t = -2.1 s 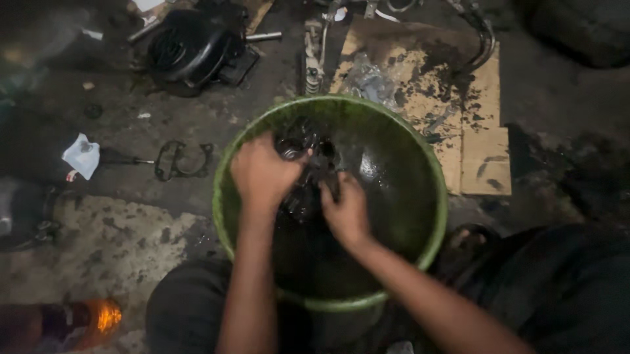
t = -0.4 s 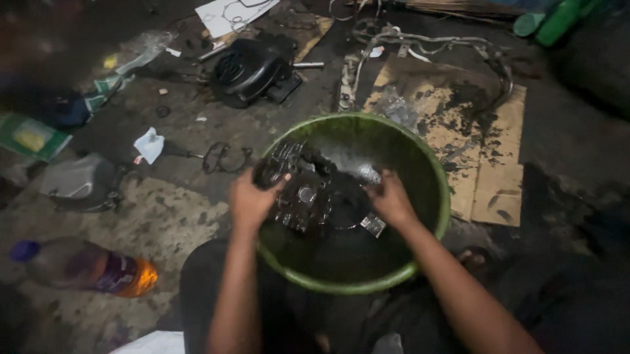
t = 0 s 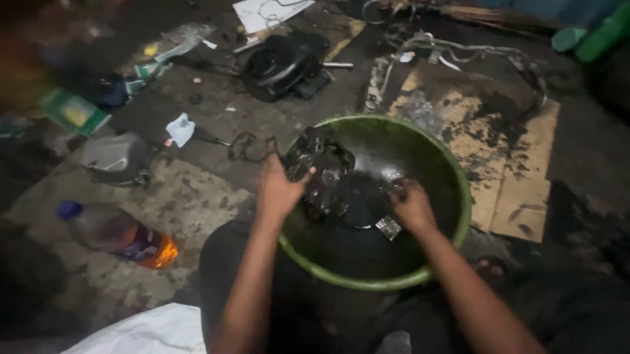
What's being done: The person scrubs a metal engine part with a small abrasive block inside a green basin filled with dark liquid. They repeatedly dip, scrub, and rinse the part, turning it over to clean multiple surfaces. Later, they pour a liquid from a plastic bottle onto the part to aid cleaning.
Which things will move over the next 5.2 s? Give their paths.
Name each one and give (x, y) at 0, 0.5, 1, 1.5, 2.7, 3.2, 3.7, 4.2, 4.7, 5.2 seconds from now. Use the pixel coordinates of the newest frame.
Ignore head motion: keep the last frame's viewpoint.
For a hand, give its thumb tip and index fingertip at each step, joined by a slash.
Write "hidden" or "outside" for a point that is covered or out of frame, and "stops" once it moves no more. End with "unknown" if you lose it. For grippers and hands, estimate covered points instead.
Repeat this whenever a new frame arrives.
dark metal engine part: (318, 172) (313, 171) (313, 171) (313, 171) (355, 147) (379, 191) (367, 209) (365, 216) (368, 203) (385, 200)
plastic bottle with purple label: (120, 235) (117, 232) (123, 210) (359, 173) (428, 204) (462, 200) (470, 193) (459, 191) (451, 187) (451, 182)
left hand: (312, 171)/(271, 145) (141, 222)/(71, 246) (150, 205)/(91, 209) (385, 178)/(315, 154) (352, 150)/(330, 122) (352, 204)/(364, 168) (344, 252)/(325, 192) (332, 197)/(321, 218) (338, 191)/(346, 194) (371, 197)/(355, 189)
right hand: (392, 194)/(398, 184) (393, 192)/(405, 180) (395, 186)/(395, 179) (398, 203)/(366, 210) (458, 198)/(433, 186) (472, 182)/(461, 171) (487, 176)/(473, 165) (475, 169)/(460, 163) (481, 172)/(461, 161) (487, 170)/(459, 163)

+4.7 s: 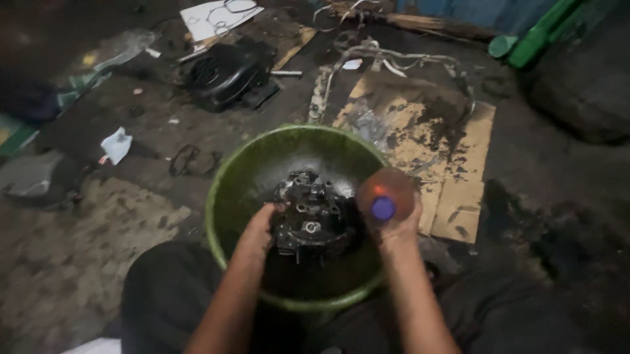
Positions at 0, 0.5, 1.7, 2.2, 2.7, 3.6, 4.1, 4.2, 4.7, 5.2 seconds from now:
dark metal engine part: (311, 216) (324, 214) (291, 213) (290, 210) (317, 213) (317, 223) stops
plastic bottle with purple label: (388, 197) (387, 191) (421, 186) (416, 182) (433, 185) (427, 191) (433, 177) (431, 177) (444, 167) (451, 160)
left hand: (281, 206)/(291, 208) (310, 212)/(298, 203) (279, 219)/(271, 205) (289, 220)/(272, 205) (318, 226)/(329, 186) (330, 224)/(325, 197) (334, 229)/(329, 196) (337, 219)/(330, 195) (326, 215)/(333, 197) (333, 230)/(328, 195)
right hand: (411, 182)/(393, 171) (416, 179)/(393, 173) (448, 170)/(438, 165) (428, 164)/(476, 189) (443, 173)/(510, 186) (440, 177)/(482, 198) (431, 166)/(497, 178) (430, 167)/(499, 177) (445, 162)/(517, 176) (456, 154)/(520, 172)

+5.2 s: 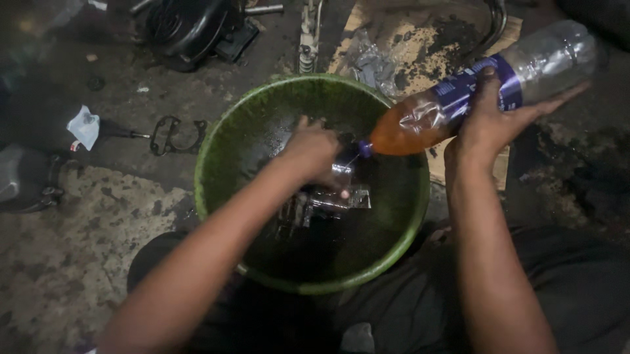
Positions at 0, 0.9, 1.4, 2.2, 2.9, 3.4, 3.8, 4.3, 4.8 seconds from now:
dark metal engine part: (318, 192) (318, 189) (316, 187) (317, 189) (316, 184) (313, 186) (312, 184) (308, 179) (308, 178)
plastic bottle with purple label: (479, 90) (488, 86) (482, 80) (466, 84) (485, 80) (498, 79) (500, 79) (494, 78) (478, 80)
left hand: (340, 195)/(329, 153) (333, 176)/(334, 150) (326, 174)/(335, 148) (339, 185)/(321, 144) (329, 187)/(328, 149) (323, 186)/(331, 150) (325, 181)/(331, 152) (331, 171)/(329, 140) (322, 167)/(328, 140)
right hand: (487, 82)/(574, 97) (495, 80)/(585, 95) (483, 87)/(564, 93) (465, 78)/(570, 76) (490, 73)/(591, 89) (497, 69)/(599, 93) (506, 71)/(602, 87) (503, 78)/(591, 87) (490, 68)/(568, 86)

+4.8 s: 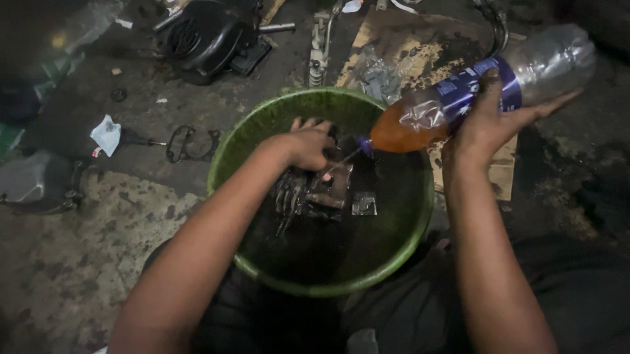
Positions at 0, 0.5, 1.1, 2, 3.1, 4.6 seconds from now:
dark metal engine part: (315, 185) (313, 186) (295, 185) (326, 188) (316, 187) (321, 196)
plastic bottle with purple label: (480, 91) (457, 98) (466, 102) (418, 81) (405, 78) (403, 80)
left hand: (329, 174)/(335, 148) (326, 177)/(334, 147) (301, 176)/(299, 150) (304, 188)/(300, 182) (302, 184)/(294, 187) (283, 160)/(293, 187)
right hand: (491, 80)/(569, 98) (472, 82)/(558, 99) (483, 87)/(553, 108) (413, 80)/(505, 83) (399, 83)/(481, 79) (403, 87)/(481, 84)

